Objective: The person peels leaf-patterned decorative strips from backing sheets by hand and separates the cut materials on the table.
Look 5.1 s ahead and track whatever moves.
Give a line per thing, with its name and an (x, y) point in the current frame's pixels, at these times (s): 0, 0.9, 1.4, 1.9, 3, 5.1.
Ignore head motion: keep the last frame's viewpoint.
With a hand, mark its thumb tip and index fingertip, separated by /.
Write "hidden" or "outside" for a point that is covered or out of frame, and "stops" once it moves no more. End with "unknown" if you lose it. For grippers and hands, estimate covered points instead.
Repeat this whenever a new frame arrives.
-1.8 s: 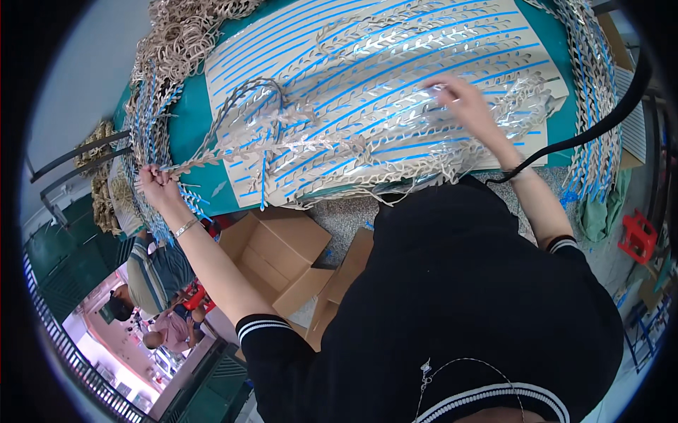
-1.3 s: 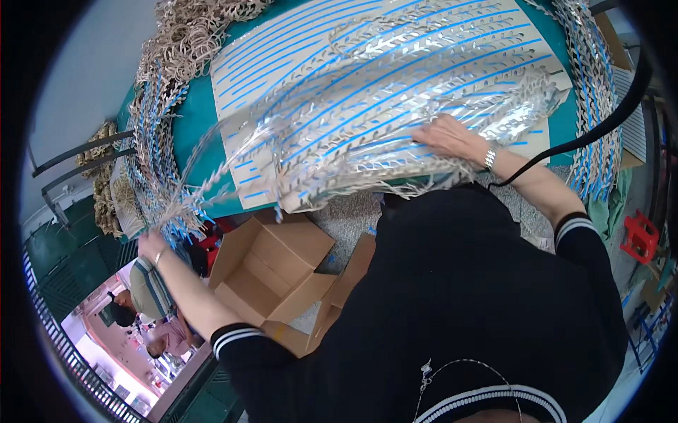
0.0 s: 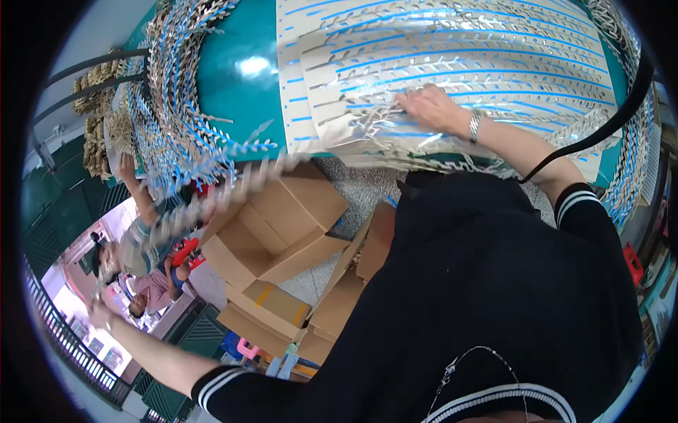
clear backing sheet with beige leaf cutouts: (440, 90) (498, 85) (516, 82) (589, 69) (542, 66) (495, 88)
bunch of blue-backed leaf strips: (238, 188) (307, 115) outside (587, 69) (563, 73) (264, 78)
right hand: (407, 104)/(408, 100) (508, 83)/(506, 65) (616, 114)/(614, 114) (636, 93)/(631, 85) (596, 86)/(596, 77) (579, 118)/(578, 104)

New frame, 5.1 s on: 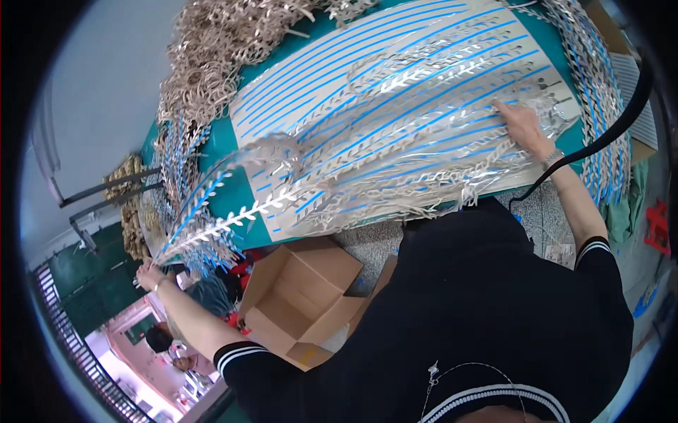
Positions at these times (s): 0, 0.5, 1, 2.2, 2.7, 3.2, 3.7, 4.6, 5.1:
clear backing sheet with beige leaf cutouts: (408, 137) (368, 152) (362, 155) (466, 109) stops
bunch of blue-backed leaf strips: (244, 190) (205, 222) (212, 221) hidden (472, 53) (523, 109) (568, 147) (506, 136) (619, 75)
left hand: (136, 259)/(139, 258) (110, 260)/(114, 268) (128, 293)/(127, 289) unknown
right hand: (503, 116)/(494, 102) (459, 88)/(446, 68) (366, 168)/(362, 165) (373, 133)/(365, 125) (542, 118)/(491, 152) (571, 154)/(570, 162) (634, 212)/(624, 210) (568, 167)/(556, 148) (639, 171)/(644, 157)

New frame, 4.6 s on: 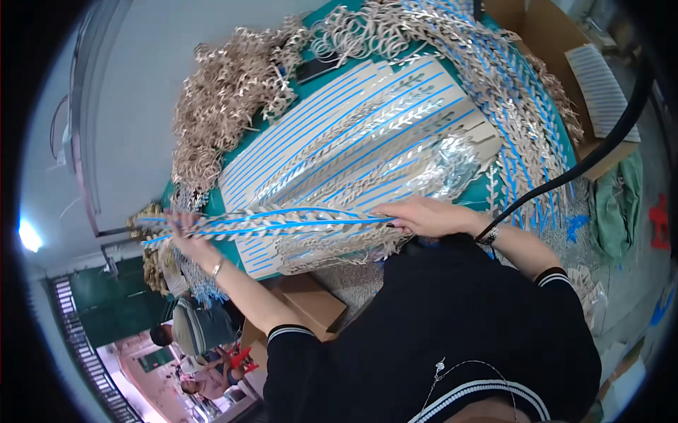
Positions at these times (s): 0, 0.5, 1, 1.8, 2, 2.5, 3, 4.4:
clear backing sheet with beige leaf cutouts: (366, 169) (366, 169) (366, 169) (348, 201) (339, 201) (303, 211) (319, 206) (317, 203)
bunch of blue-backed leaf strips: (297, 221) (464, 95) (516, 93) hidden hidden hidden hidden hidden
left hand: (173, 217)/(177, 215) (334, 20)/(350, 21) (409, 82)/(406, 79) (271, 238)/(261, 249) (276, 234)/(267, 242) (225, 230)/(214, 231) (319, 208)/(313, 191) (319, 163)/(319, 165)
right hand: (402, 222)/(382, 210) (556, 189)/(559, 168) (557, 176)/(566, 154) (474, 175)/(467, 160) (447, 185)/(442, 170) (362, 209)/(353, 192) (373, 183)/(369, 173) (409, 157)/(405, 153)

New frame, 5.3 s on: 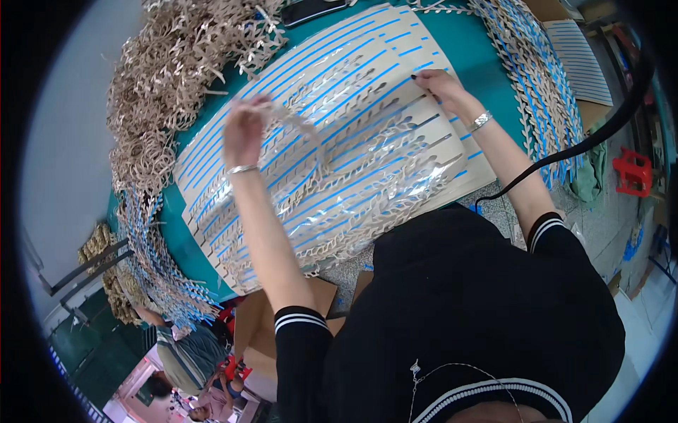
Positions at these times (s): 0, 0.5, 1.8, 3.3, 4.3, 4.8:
bunch of beige leaf strips: (309, 137) (345, 140) (348, 151) stops
left hand: (241, 103)/(246, 102) (399, 82)/(387, 77) (392, 108)/(390, 101) (398, 111)/(393, 102) (392, 105)/(388, 96) (379, 99)/(379, 109)
right hand: (414, 78)/(409, 83) (402, 80)/(396, 81) (423, 95)/(422, 90) (462, 77)/(465, 76) (408, 97)/(408, 104) (391, 98)/(390, 102)

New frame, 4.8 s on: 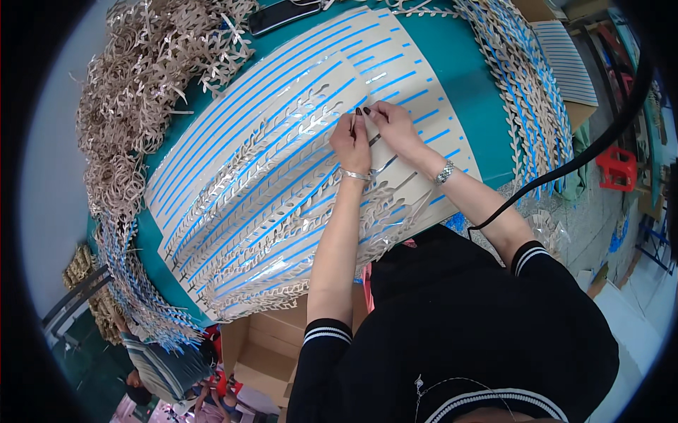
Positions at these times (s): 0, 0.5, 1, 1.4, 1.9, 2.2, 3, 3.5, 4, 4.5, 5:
clear backing sheet with beige leaf cutouts: (297, 196) (297, 194) (288, 210) (294, 217) (289, 211) (289, 216) (303, 204) (306, 197) (288, 213) (283, 211) (288, 202)
bunch of beige leaf strips: (323, 169) (288, 173) (292, 186) (298, 183) (297, 178) (285, 178) (290, 160) (211, 194) (199, 181) (201, 184) (220, 184)
left hand: (359, 115)/(358, 125) (236, 188)/(240, 187) (240, 181)/(254, 174) (244, 178)/(259, 171) (254, 158)/(263, 159) (231, 172)/(229, 175) (226, 144)/(235, 147) (115, 239)/(118, 247) (107, 191)/(106, 202) (116, 168)/(113, 178) (143, 208)/(142, 208)
right hand: (372, 112)/(371, 116) (394, 106)/(394, 105) (301, 174)/(294, 166) (317, 166)/(314, 162) (310, 172)/(309, 175) (403, 128)/(397, 128) (345, 133)/(332, 126) (396, 87)/(387, 78) (273, 197)/(261, 186) (253, 183)/(222, 164) (358, 139)/(351, 135)

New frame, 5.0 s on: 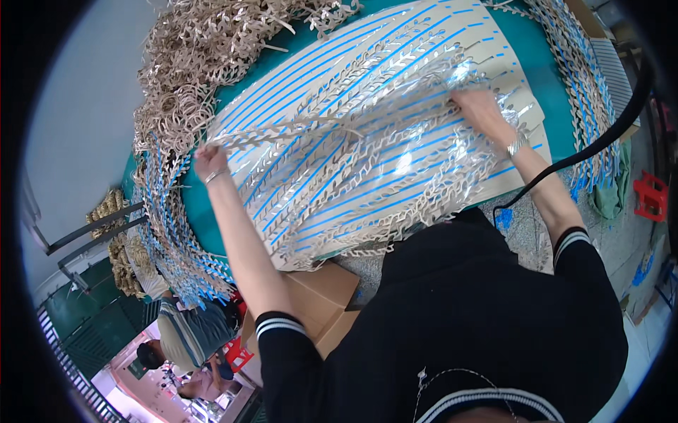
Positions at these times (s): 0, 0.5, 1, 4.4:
bunch of beige leaf strips: (297, 127) (294, 116) (290, 130) (160, 255)
left hand: (206, 137)/(204, 137) (194, 119)/(191, 126) (188, 148)/(188, 156) (55, 265)/(49, 253)
right hand: (452, 100)/(446, 95) (380, 130)/(358, 116) (369, 119)/(357, 103) (422, 124)/(422, 113)

